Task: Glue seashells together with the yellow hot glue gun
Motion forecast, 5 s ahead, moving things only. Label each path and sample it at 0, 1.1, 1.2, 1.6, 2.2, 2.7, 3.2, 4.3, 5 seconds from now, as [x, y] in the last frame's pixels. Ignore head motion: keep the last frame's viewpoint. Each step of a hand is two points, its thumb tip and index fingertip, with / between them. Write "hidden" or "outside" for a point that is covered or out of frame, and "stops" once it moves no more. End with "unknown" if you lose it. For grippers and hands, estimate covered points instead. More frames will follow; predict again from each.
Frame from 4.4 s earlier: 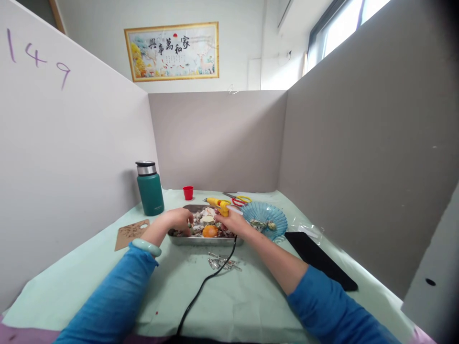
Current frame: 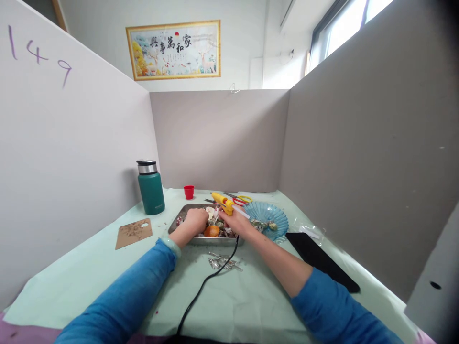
yellow hot glue gun: [225, 203] [230, 200] [230, 200] [229, 200] [229, 199] [231, 198] [232, 198] [236, 195] [231, 199]
small pale seashell: hidden [209, 212] [211, 211] [217, 211] [217, 211] [218, 208] [219, 207] [219, 206] [204, 204]
left hand: [202, 225]/[205, 223] [211, 217]/[207, 215] [214, 217]/[209, 215] [218, 219]/[215, 216] [220, 215]/[217, 213] [217, 209]/[216, 210] [220, 209]/[217, 209] [218, 208]/[218, 210] [204, 202]/[204, 204]
right hand: [221, 213]/[219, 213] [222, 212]/[222, 208] [223, 211]/[223, 207] [220, 210]/[221, 208] [219, 211]/[221, 207] [220, 210]/[222, 205] [220, 209]/[222, 204] [223, 205]/[226, 200] [223, 205]/[223, 213]

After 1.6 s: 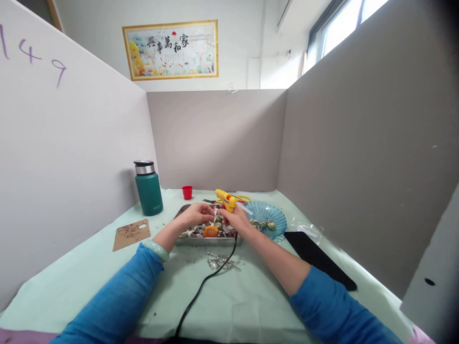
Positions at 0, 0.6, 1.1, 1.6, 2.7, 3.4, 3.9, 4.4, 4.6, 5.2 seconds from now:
small pale seashell: [215, 211] [215, 211] [216, 209] [217, 207] [217, 206] [202, 205] stops
left hand: [217, 220]/[213, 216] [219, 215]/[216, 214] [216, 209]/[214, 210] [218, 210]/[215, 210] [216, 208]/[216, 210] [202, 203]/[202, 204] stops
right hand: [219, 211]/[220, 208] [218, 211]/[219, 207] [218, 210]/[220, 205] [218, 209]/[221, 204] [221, 206]/[225, 200] [221, 206]/[221, 213] [220, 210]/[223, 224] stops

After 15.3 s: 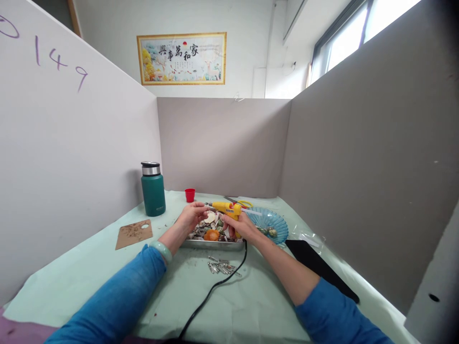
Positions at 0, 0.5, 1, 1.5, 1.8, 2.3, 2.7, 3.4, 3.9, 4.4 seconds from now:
yellow hot glue gun: [230, 208] [231, 208] [231, 208] [230, 208] [231, 208] [232, 206] [232, 199] [233, 200] [237, 201] [237, 202]
small pale seashell: [207, 207] [207, 207] [207, 207] [207, 207] [207, 207] [208, 207] [215, 212] [222, 211] [226, 212] [226, 213]
left hand: [208, 209]/[203, 205] [209, 208]/[202, 205] [209, 209]/[202, 205] [209, 209]/[202, 205] [209, 209]/[202, 205] [210, 209]/[203, 205] [213, 211]/[209, 209] [208, 207]/[203, 209] [196, 224]/[197, 221] [200, 222]/[200, 223]
right hand: [221, 216]/[225, 228] [221, 216]/[225, 227] [222, 215]/[225, 228] [221, 216]/[225, 228] [222, 215]/[225, 228] [223, 214]/[226, 227] [220, 211]/[224, 206] [223, 211]/[226, 206] stops

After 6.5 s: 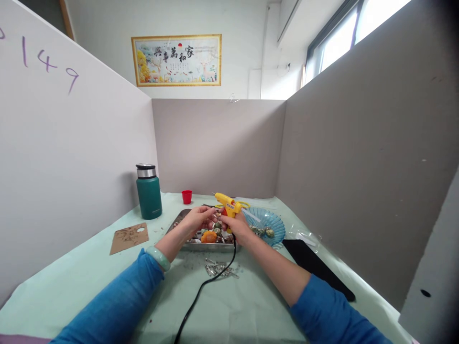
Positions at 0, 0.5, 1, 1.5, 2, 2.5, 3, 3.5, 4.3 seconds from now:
small pale seashell: [220, 217] [219, 218] [221, 216] [221, 216] [221, 213] [221, 215] [218, 216] [219, 215] [204, 209]
small brownish seashell: [216, 212] [216, 214] [213, 209] [218, 214] [217, 211] [218, 212] [215, 212] [215, 215] [202, 208]
left hand: [218, 209]/[214, 215] [220, 214]/[216, 218] [214, 203]/[214, 211] [220, 219]/[218, 216] [220, 213]/[216, 211] [222, 216]/[218, 214] [216, 213]/[215, 216] [216, 216]/[215, 219] [204, 206]/[204, 207]

